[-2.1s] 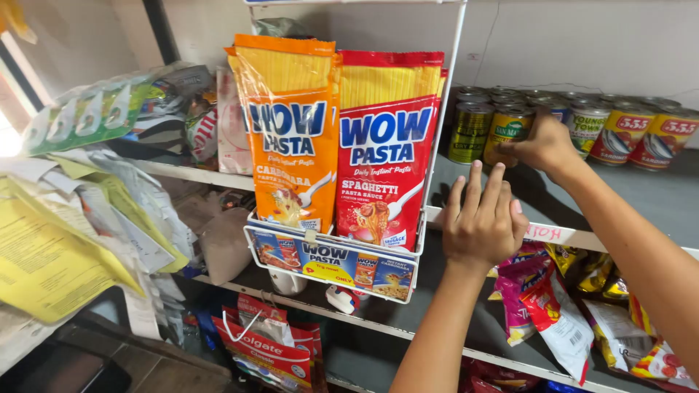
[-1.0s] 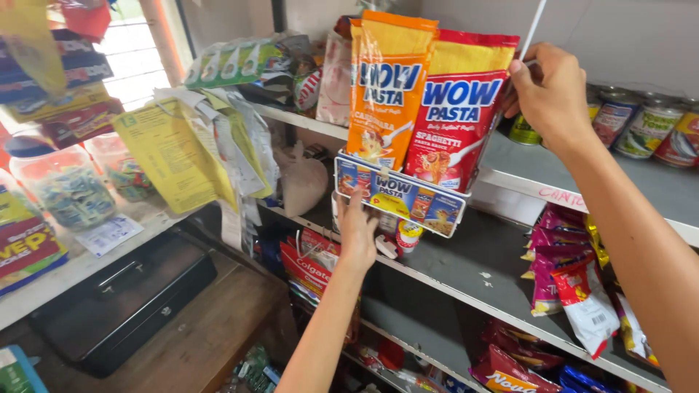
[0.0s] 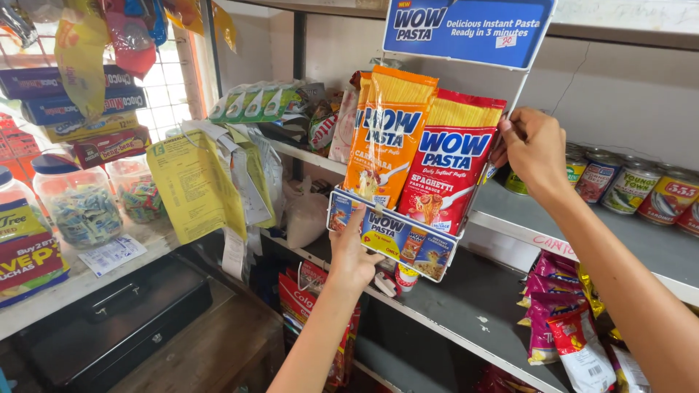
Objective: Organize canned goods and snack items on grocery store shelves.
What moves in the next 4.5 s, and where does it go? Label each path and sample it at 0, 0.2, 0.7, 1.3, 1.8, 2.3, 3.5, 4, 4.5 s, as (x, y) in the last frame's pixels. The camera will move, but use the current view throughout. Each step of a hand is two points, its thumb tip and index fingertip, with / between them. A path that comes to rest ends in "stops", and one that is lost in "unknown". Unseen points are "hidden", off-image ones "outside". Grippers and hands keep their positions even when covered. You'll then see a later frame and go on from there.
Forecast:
white wire Wow Pasta display rack: (424, 151) (418, 150) (409, 147) (399, 144) (400, 142) (398, 137) (394, 143) stops
left hand: (363, 208)/(352, 209) (358, 208)/(356, 207) (357, 208)/(348, 204) (346, 201)/(345, 204) (348, 199)/(347, 201) (346, 193)/(339, 199) (347, 200)/(343, 202) (511, 260)/(539, 219) (517, 277)/(536, 227)
right hand: (502, 120)/(496, 129) (497, 121)/(492, 132) (486, 119)/(484, 132) (477, 119)/(475, 127) (475, 120)/(472, 127) (476, 114)/(475, 122) (462, 134)/(468, 125) (537, 252)/(560, 220) outside

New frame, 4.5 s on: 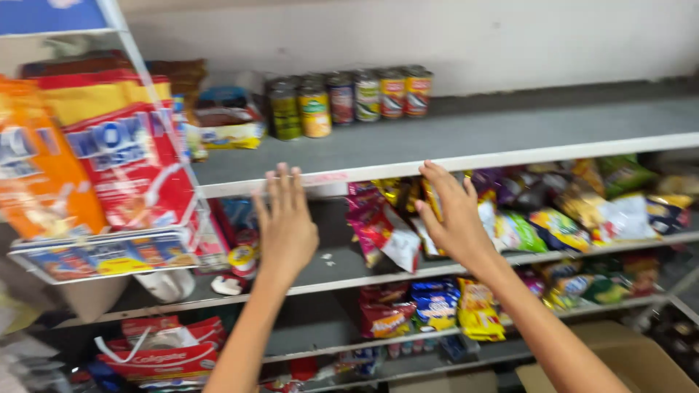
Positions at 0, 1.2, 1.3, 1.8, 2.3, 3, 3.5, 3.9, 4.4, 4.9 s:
left hand: (303, 220)/(294, 171) outside outside outside unknown
right hand: (421, 205)/(425, 168) outside outside unknown

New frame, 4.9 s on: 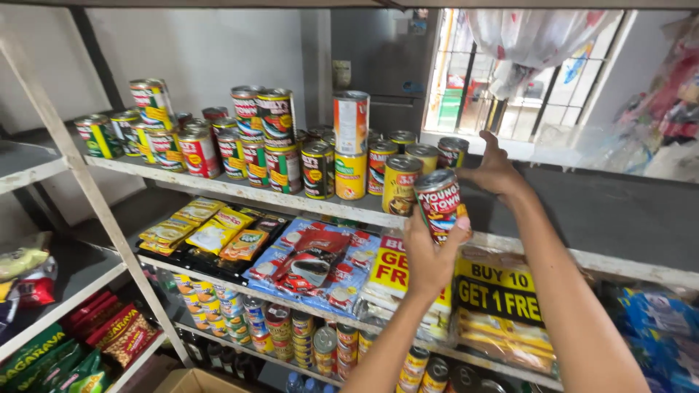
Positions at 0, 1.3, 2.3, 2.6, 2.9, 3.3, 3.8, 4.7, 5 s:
red Young's Town sardine can: (441, 205) (455, 197) (99, 381) outside hidden hidden hidden hidden hidden
green Young's Town sardine can: (451, 157) (498, 177) (215, 334) outside outside hidden hidden hidden hidden
left hand: (467, 218)/(448, 207) (478, 211)/(459, 203) (119, 384)/(158, 342) outside unknown
right hand: (452, 175)/(484, 133) (485, 191)/(508, 154) (184, 346)/(194, 306) outside outside unknown

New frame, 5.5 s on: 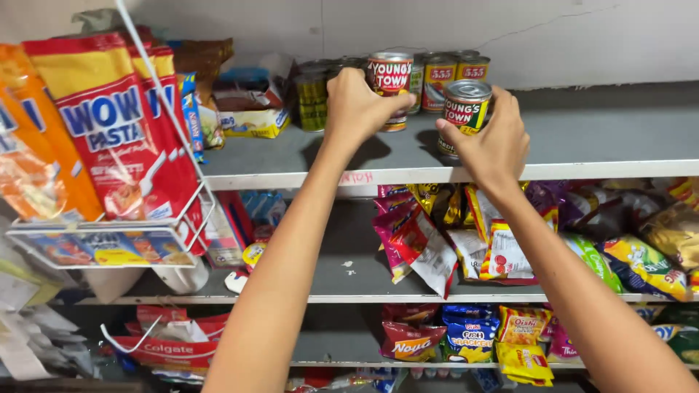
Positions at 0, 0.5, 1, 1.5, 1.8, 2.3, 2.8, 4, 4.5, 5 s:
red Young's Town sardine can: (390, 91) (386, 102) (388, 109) (384, 110) (379, 106) (370, 97) stops
green Young's Town sardine can: (463, 118) (452, 112) (446, 109) (445, 111) (449, 109) (455, 115) (423, 105) (416, 100) (403, 94) (403, 94)
left hand: (414, 90)/(387, 85) (403, 114)/(377, 98) (388, 125)/(404, 73) (377, 104)/(381, 91) (410, 113)/(401, 60) (393, 133)/(378, 150) (390, 138)/(376, 155) (393, 142)/(378, 159) (390, 141)/(374, 157) (422, 182)/(436, 153)
right hand: (439, 124)/(485, 90) (431, 122)/(478, 82) (428, 122)/(468, 84) (425, 125)/(464, 87) (429, 122)/(470, 87) (435, 127)/(465, 89) (416, 118)/(431, 97) (413, 117)/(427, 88) (443, 128)/(445, 130) (571, 211)/(572, 202)

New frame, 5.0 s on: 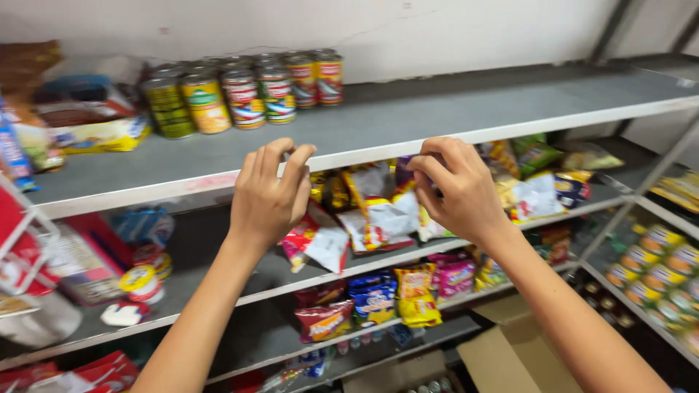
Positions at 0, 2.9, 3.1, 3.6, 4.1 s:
right hand: (419, 175)/(416, 167) outside outside outside outside

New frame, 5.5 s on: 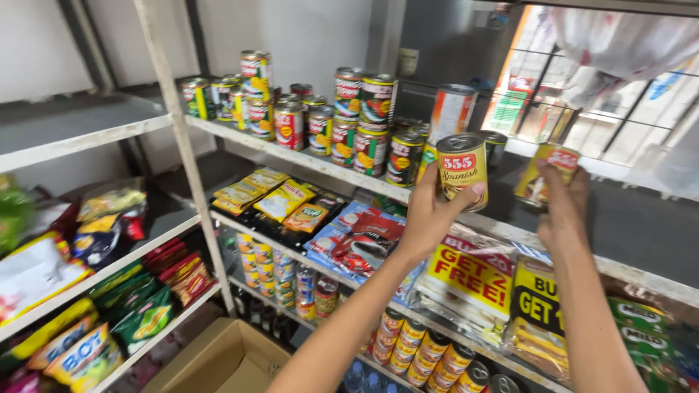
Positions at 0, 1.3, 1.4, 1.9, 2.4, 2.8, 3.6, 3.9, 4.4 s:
yellow 555 Spanish sardine can: (463, 171) outside outside hidden hidden hidden hidden hidden hidden
yellow 555 Spanish sardine can: (546, 175) outside outside outside hidden hidden outside outside outside
left hand: (480, 186)/(464, 168) outside outside unknown
right hand: (539, 165)/(555, 160) outside outside unknown

